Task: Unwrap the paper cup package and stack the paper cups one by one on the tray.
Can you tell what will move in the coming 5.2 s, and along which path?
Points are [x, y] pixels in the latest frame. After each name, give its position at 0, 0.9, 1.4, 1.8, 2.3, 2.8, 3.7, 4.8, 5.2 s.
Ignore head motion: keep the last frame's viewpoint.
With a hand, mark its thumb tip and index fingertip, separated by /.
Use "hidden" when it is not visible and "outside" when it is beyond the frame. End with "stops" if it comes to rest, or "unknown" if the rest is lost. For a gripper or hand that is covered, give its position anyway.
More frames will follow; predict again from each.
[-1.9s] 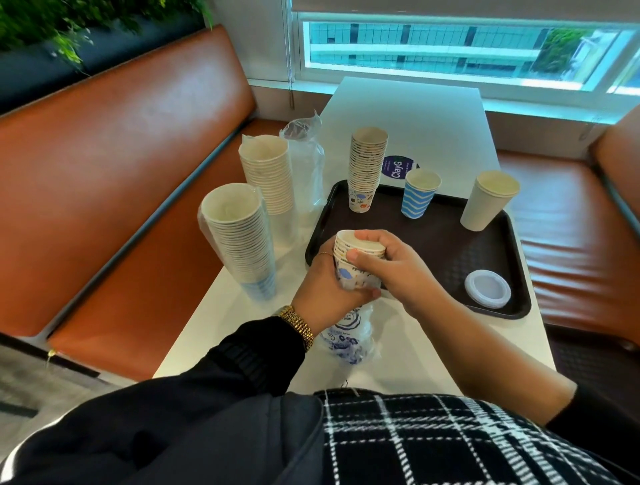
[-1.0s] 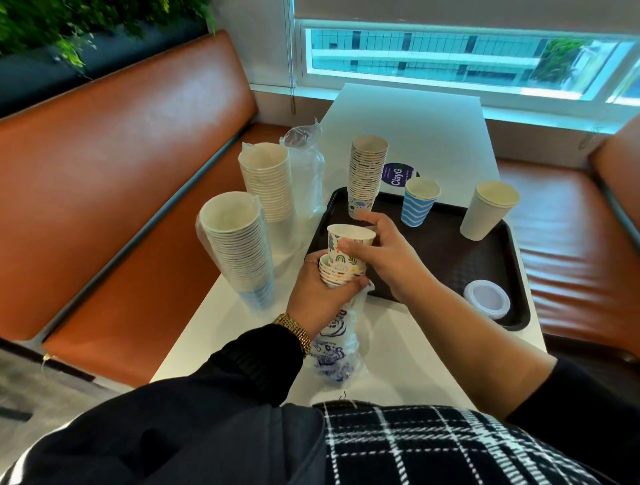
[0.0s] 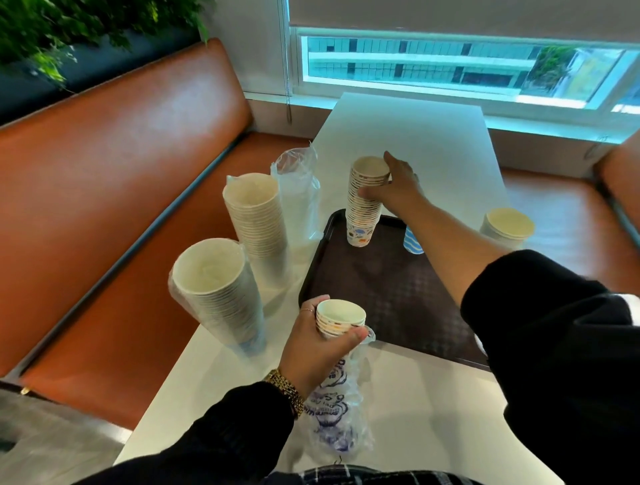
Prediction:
patterned paper cup: [341, 313] [330, 321] [333, 324] [331, 320] [339, 299] [375, 130] [369, 173] stops
nested patterned paper cups: [339, 328] [329, 327] [332, 333] [330, 330] [333, 330] [333, 323] [331, 321] [326, 324] [332, 326]
clear plastic sleeve with purple print: [338, 403] [326, 423] [322, 427] [321, 424] [321, 422] [321, 415] [319, 413] [319, 420] [319, 420]
left hand: [365, 331]/[331, 296] [361, 330]/[320, 292] [372, 352]/[321, 288] [362, 335]/[320, 289] [360, 335]/[323, 297] [359, 330]/[322, 289] [356, 328]/[318, 285] [357, 330]/[318, 292] [359, 332]/[321, 296]
right hand: [360, 189]/[388, 150] [343, 306]/[337, 294] [330, 331]/[328, 304] [329, 319]/[330, 294] [338, 276]/[345, 255] [360, 116]/[392, 90] [359, 198]/[379, 175] [332, 309]/[335, 317] [335, 285]/[344, 275]

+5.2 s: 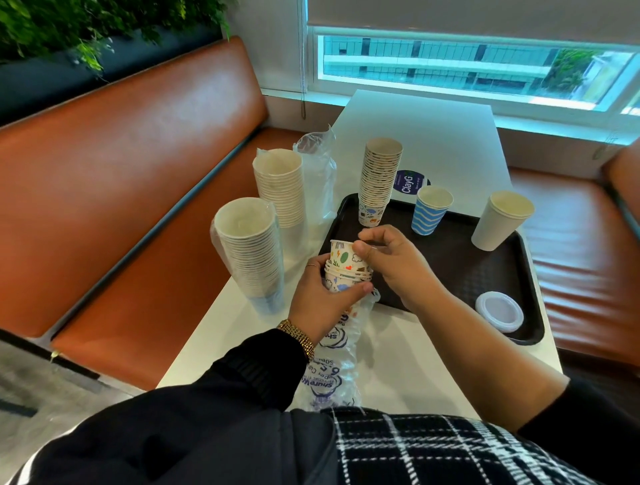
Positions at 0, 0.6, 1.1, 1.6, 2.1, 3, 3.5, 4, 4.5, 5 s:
patterned paper cup: [347, 258] [374, 171] [384, 135] [383, 145] [383, 145] [383, 145] hidden hidden hidden hidden
patterned paper cup: hidden [347, 268] [345, 266] [345, 265] [344, 264] [342, 260] [373, 168] [385, 136] [384, 142] [384, 142]
nested patterned paper cups: [346, 282] [344, 283] [342, 280] [343, 279] [342, 279] [339, 279] [343, 278] [343, 273] [343, 271] [346, 266]
left hand: [370, 286]/[337, 257] [367, 284]/[334, 254] [362, 283]/[333, 254] [364, 280]/[333, 252] [364, 281]/[333, 253] [365, 281]/[333, 250] [365, 280]/[329, 246] [364, 278]/[330, 248] [364, 276]/[331, 244] [368, 279]/[329, 236]
right hand: [351, 243]/[358, 238] [369, 159]/[377, 143] [367, 135]/[385, 121] [377, 163]/[398, 135] [353, 247]/[342, 247] [348, 255]/[352, 239] [367, 163]/[390, 136] [371, 138]/[401, 115] [381, 154]/[404, 127] [335, 276]/[337, 251]

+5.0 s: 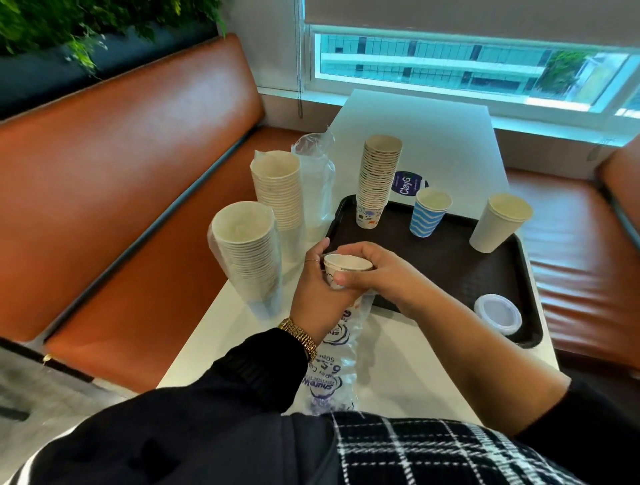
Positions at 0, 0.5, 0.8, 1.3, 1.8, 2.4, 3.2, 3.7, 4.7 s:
nested patterned paper cups: [345, 270] [362, 218] [397, 104] [382, 143] stops
clear plastic sleeve with purple print: [333, 360] [332, 360] [332, 353] [332, 350] [341, 339] [378, 325] [422, 378] [412, 382] [432, 401]
left hand: [368, 283]/[328, 239] [370, 282]/[330, 242] [367, 277]/[332, 243] [364, 275]/[333, 246] [382, 250]/[368, 241] [365, 203]/[367, 233] [326, 320]/[318, 349] [317, 323]/[310, 354] [321, 332]/[334, 338]
right hand: [335, 281]/[336, 255] [354, 205]/[365, 183] [382, 92]/[415, 70] [371, 152]/[391, 126] [393, 229]/[394, 222] [367, 392]/[383, 338] [547, 354]/[548, 375] [519, 378]/[562, 376] [561, 426]/[554, 408]

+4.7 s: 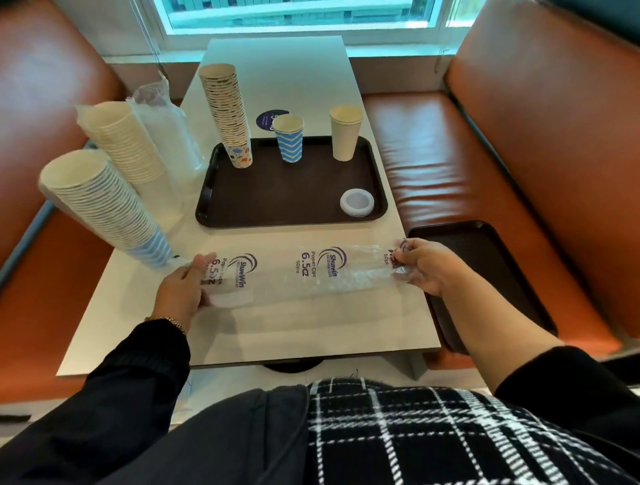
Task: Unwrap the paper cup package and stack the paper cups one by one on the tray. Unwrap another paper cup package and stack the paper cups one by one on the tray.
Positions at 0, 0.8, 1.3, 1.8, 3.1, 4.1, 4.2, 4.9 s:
clear plastic sleeve with purple print: [305, 273] [311, 283] [312, 272] [317, 277] [294, 278] [295, 252] [294, 254] [334, 243]
clear plastic cup wrapper: [72, 207] [72, 207] [72, 207] [72, 207] [72, 207] [72, 207] [72, 207] [118, 222]
left hand: [201, 252]/[216, 255] [206, 263]/[213, 282] [279, 276]/[278, 249] [311, 293]/[313, 262] [175, 254]/[174, 263] [256, 261]/[236, 238] [255, 261]/[234, 238] [121, 205]/[60, 170]
right hand: [394, 257]/[389, 248] [406, 235]/[409, 256] [369, 235]/[378, 221] [356, 267]/[369, 237] [356, 266]/[370, 236] [341, 253]/[347, 228] [341, 254]/[348, 231] [100, 242]/[119, 183]

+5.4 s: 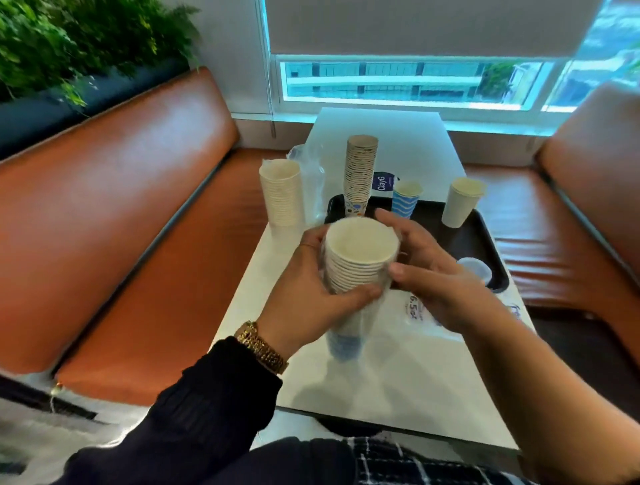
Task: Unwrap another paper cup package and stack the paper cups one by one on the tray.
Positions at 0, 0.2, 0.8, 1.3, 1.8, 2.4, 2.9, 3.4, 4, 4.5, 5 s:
stack of blue zigzag paper cups: [355, 280] [431, 297] [469, 337] [472, 328] [472, 328] [472, 328] [472, 328] [472, 328] [449, 309] [439, 312] [458, 315]
clear plastic cup wrapper: [352, 320] [426, 337] [463, 325] [482, 288] [508, 281] [498, 281] [489, 279] [508, 263] [444, 253] [453, 358] [464, 355]
left hand: [379, 290]/[341, 226] [452, 317]/[413, 237] [462, 284]/[435, 281] [442, 266]/[445, 270] [494, 265]/[495, 224] [461, 238]/[457, 243] [461, 213]/[462, 214] [464, 258]/[448, 184] [467, 361]/[441, 318] [455, 396]/[422, 352] [480, 360]/[436, 296]
right hand: [380, 269]/[374, 218] [450, 271]/[433, 235] [476, 293]/[474, 288] [501, 261]/[501, 263] [547, 284]/[548, 229] [532, 271]/[550, 271] [537, 264]/[543, 264] [558, 267]/[582, 224] [423, 356]/[455, 318] [420, 371]/[426, 362] [433, 383]/[441, 356]

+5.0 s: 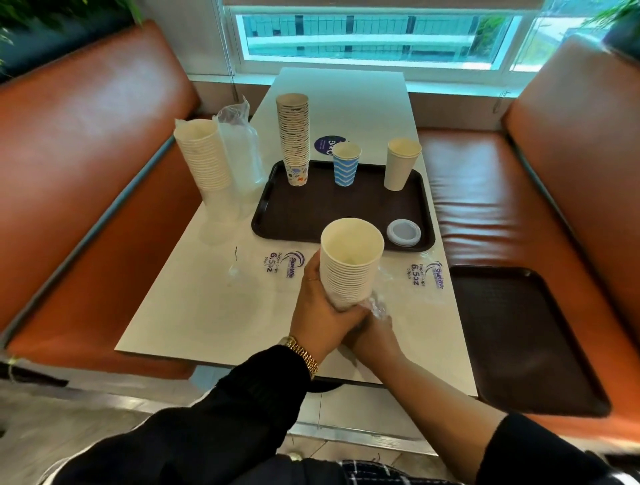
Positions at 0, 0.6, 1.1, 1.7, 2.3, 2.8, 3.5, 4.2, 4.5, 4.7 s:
stack of blue zigzag paper cups: [349, 268] [319, 197] [296, 187] [305, 202] [305, 209] [302, 210] [304, 207] [304, 191] stops
clear plastic cup wrapper: [372, 307] [358, 242] [327, 226] [333, 246] [317, 240] [315, 239] [323, 229] [329, 193] stops
blue zigzag paper cup: hidden hidden [292, 151] [305, 180] [304, 179] [300, 178] [326, 96] [341, 151] stops
left hand: [370, 308]/[329, 251] [347, 238]/[295, 167] [320, 182]/[275, 129] [329, 209]/[298, 167] [325, 209]/[300, 174] [327, 205]/[297, 166] [328, 208]/[297, 171] [327, 204]/[298, 169] stops
right hand: [341, 333]/[354, 309] [306, 278]/[317, 249] [292, 254]/[312, 221] [313, 267]/[313, 238] [296, 202]/[297, 183] [299, 199]/[309, 191] [333, 84]/[346, 70] [333, 153]/[354, 133] [338, 156]/[357, 134] [342, 148]/[348, 141]

